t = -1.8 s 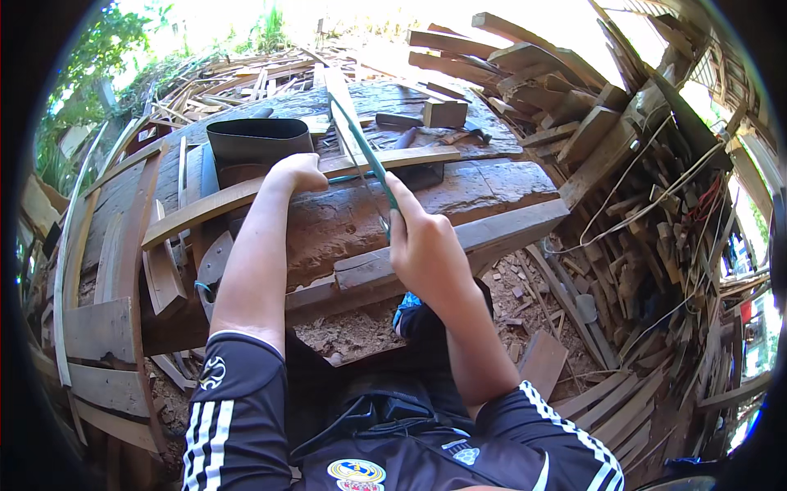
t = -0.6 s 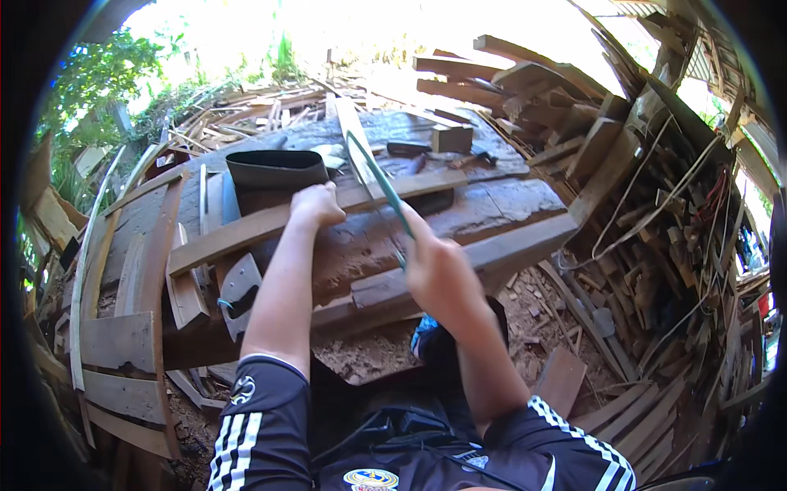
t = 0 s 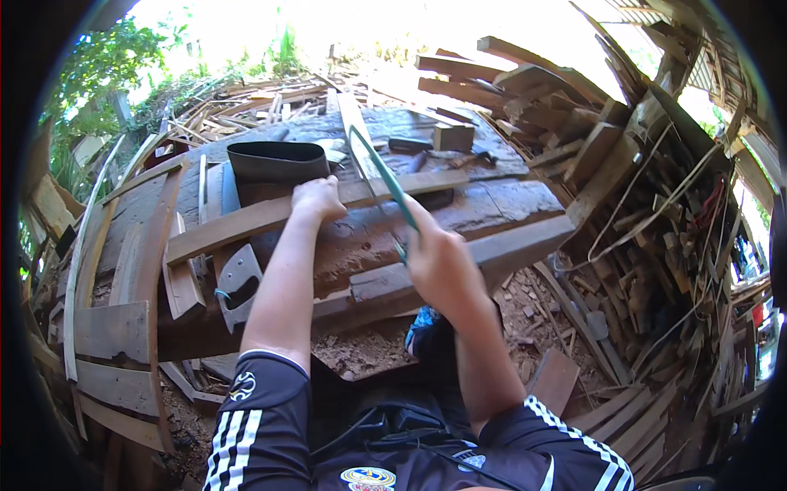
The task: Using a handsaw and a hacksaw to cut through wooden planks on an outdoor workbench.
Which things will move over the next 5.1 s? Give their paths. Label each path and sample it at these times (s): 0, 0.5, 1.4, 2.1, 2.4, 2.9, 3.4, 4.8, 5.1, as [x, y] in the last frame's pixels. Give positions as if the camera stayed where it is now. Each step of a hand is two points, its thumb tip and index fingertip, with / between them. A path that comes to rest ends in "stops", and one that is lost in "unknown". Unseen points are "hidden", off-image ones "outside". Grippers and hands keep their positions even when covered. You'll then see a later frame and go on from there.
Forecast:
teal-framed hacksaw: [387, 190] [390, 185] [392, 190] [388, 198] [403, 206] [401, 187] [407, 191] [397, 168] [399, 184]
long brown wooden plank: [315, 203] [313, 205] [317, 205] [317, 203] [323, 201] [323, 199] [322, 192] [329, 193] [331, 194]
right hand: [414, 224]/[411, 195] [416, 224]/[418, 192] [421, 230]/[422, 199] [413, 254]/[412, 220] [425, 255]/[423, 224] [415, 225]/[422, 195] [425, 243]/[426, 207] [411, 207]/[412, 179] [413, 249]/[412, 208]

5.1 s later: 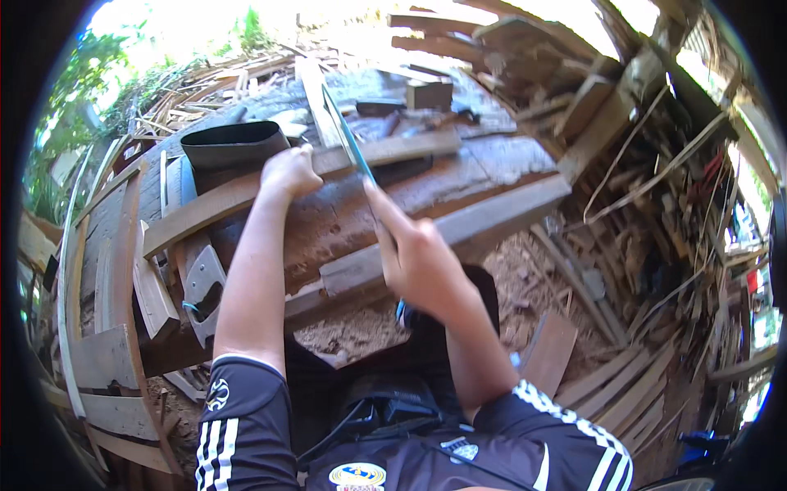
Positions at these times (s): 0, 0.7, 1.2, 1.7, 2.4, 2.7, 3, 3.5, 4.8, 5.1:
teal-framed hacksaw: [357, 157] [353, 135] [350, 127] [344, 128] [384, 197] [476, 176] [516, 173] [482, 153] [496, 165] [496, 165]
chisel with a dark cylindrical handle: [386, 107] [386, 107] [386, 107] [386, 107] [386, 107] [386, 107] [386, 107] [386, 107] [347, 103] [341, 106]
right hand: [381, 232]/[375, 184] [369, 191]/[372, 160] [365, 164]/[357, 145] [362, 172]/[357, 147] [428, 288]/[417, 254] [500, 277]/[503, 247] [506, 226]/[523, 209] [474, 164]/[464, 152] [358, 31]/[365, 51] [340, 32]/[341, 49]

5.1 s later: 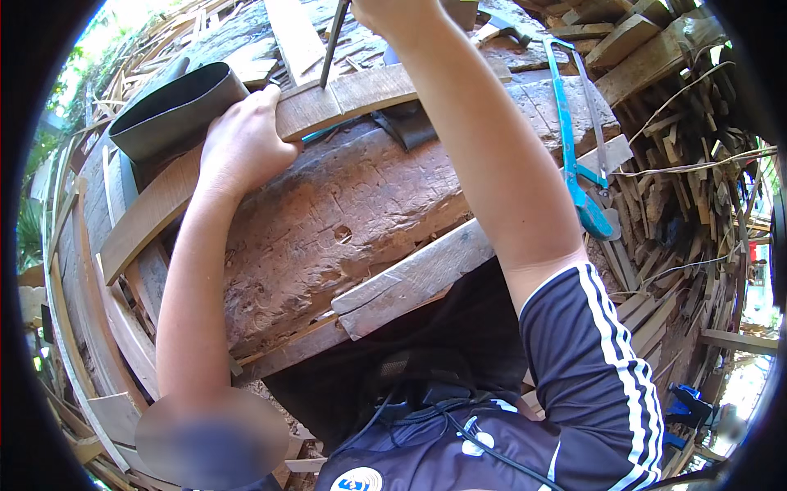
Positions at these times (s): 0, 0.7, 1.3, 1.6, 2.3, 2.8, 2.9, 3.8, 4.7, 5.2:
chisel with a dark cylindrical handle: [337, 27] [312, 23] outside [269, 2] [290, 31] outside [320, 2] outside outside outside
left hand: [283, 141]/[271, 99] [304, 144]/[274, 90] [311, 9]/[330, 20] [276, 14]/[312, 13] [279, 31]/[331, 18] [354, 32]/[377, 40] [328, 30]/[352, 41] outside/[361, 6] [336, 3]/[355, 27] [368, 19]/[375, 53]
right hand: outside outside outside outside outside/[301, 4] outside outside outside outside outside

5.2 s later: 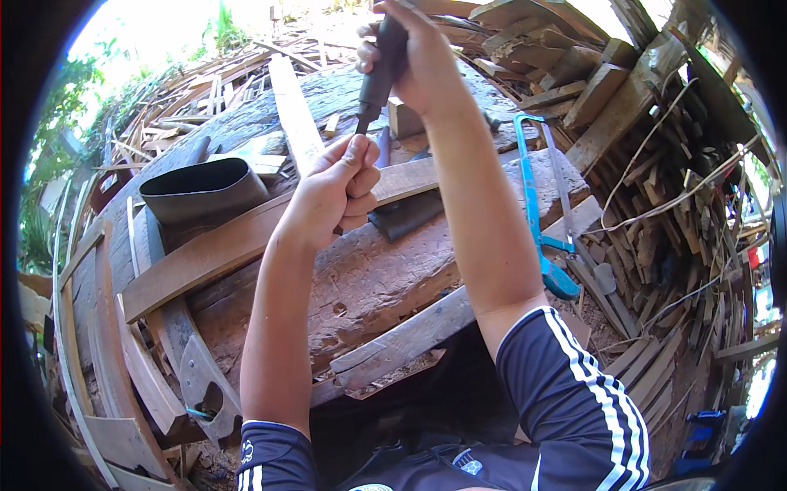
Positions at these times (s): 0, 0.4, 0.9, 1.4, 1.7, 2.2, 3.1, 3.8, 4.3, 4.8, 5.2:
chisel with a dark cylindrical handle: [366, 117] [387, 117] [490, 63] [513, 126] [512, 135] stops
long brown wooden plank: [301, 211] [301, 211] [301, 211] [301, 211] [301, 211] [301, 211] [301, 211] [301, 211] [301, 211] [290, 211] [280, 201]
left hand: [358, 135]/[364, 164] [346, 141]/[348, 159] outside/[391, 452] outside outside outside [448, 443]/[437, 418] [478, 413]/[476, 374] [334, 193]/[318, 187] [329, 226]/[310, 179] [334, 211]/[302, 173]
right hand: [386, 3]/[377, 11] [374, 15]/[371, 38] [454, 72]/[473, 82] [459, 115]/[487, 110] [452, 114]/[463, 110] [444, 125]/[451, 120] [440, 120]/[449, 117] [451, 115]/[460, 114] [481, 141]/[515, 107] [542, 250]/[563, 235] [541, 255]/[554, 245]

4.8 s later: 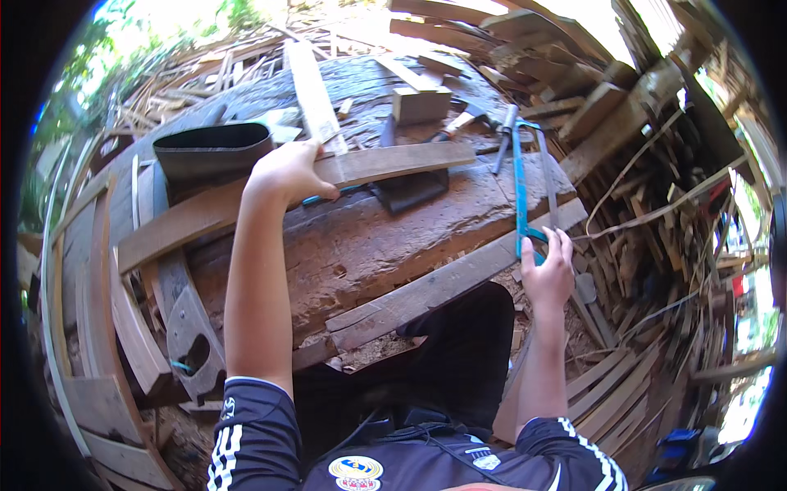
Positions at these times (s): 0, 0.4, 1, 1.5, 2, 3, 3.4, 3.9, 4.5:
teal-framed hacksaw: [526, 190] [532, 187] [553, 179] [544, 181] [549, 172] [346, 161] [333, 110] [329, 134] [322, 130]
long brown wooden plank: [289, 187] [281, 177] [277, 174] [285, 181] [279, 179] stops
left hand: [329, 199]/[315, 155] [335, 186]/[308, 150] [319, 195]/[298, 154] [302, 196]/[296, 161] [298, 197]/[299, 157] [295, 188]/[290, 157] [296, 187]/[293, 153] [292, 183]/[290, 155] [295, 182]/[296, 148]
right hand: [525, 241]/[545, 229] [523, 244]/[536, 236] [499, 259]/[524, 243] [514, 254]/[532, 245] [537, 273]/[544, 270] [399, 239]/[403, 188] [359, 162]/[361, 122] [375, 203]/[375, 158] [364, 199]/[363, 154]

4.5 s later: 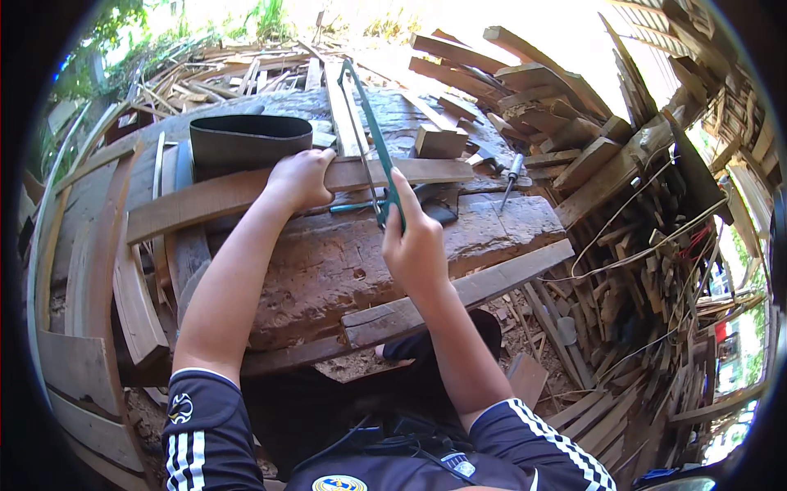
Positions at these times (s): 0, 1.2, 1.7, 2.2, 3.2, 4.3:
teal-framed hacksaw: [374, 145] [382, 171] [394, 195] [392, 187] [392, 165] [398, 185]
left hand: [325, 189]/[330, 158] [330, 210]/[335, 174] [320, 198]/[321, 163] [317, 197]/[318, 164] [312, 195]/[310, 162] [311, 194]/[309, 164]
right hand: [397, 212]/[404, 173] [410, 238]/[415, 196] [423, 267]/[429, 222] [410, 250]/[421, 204] [412, 206]/[413, 176] [418, 250]/[422, 214]

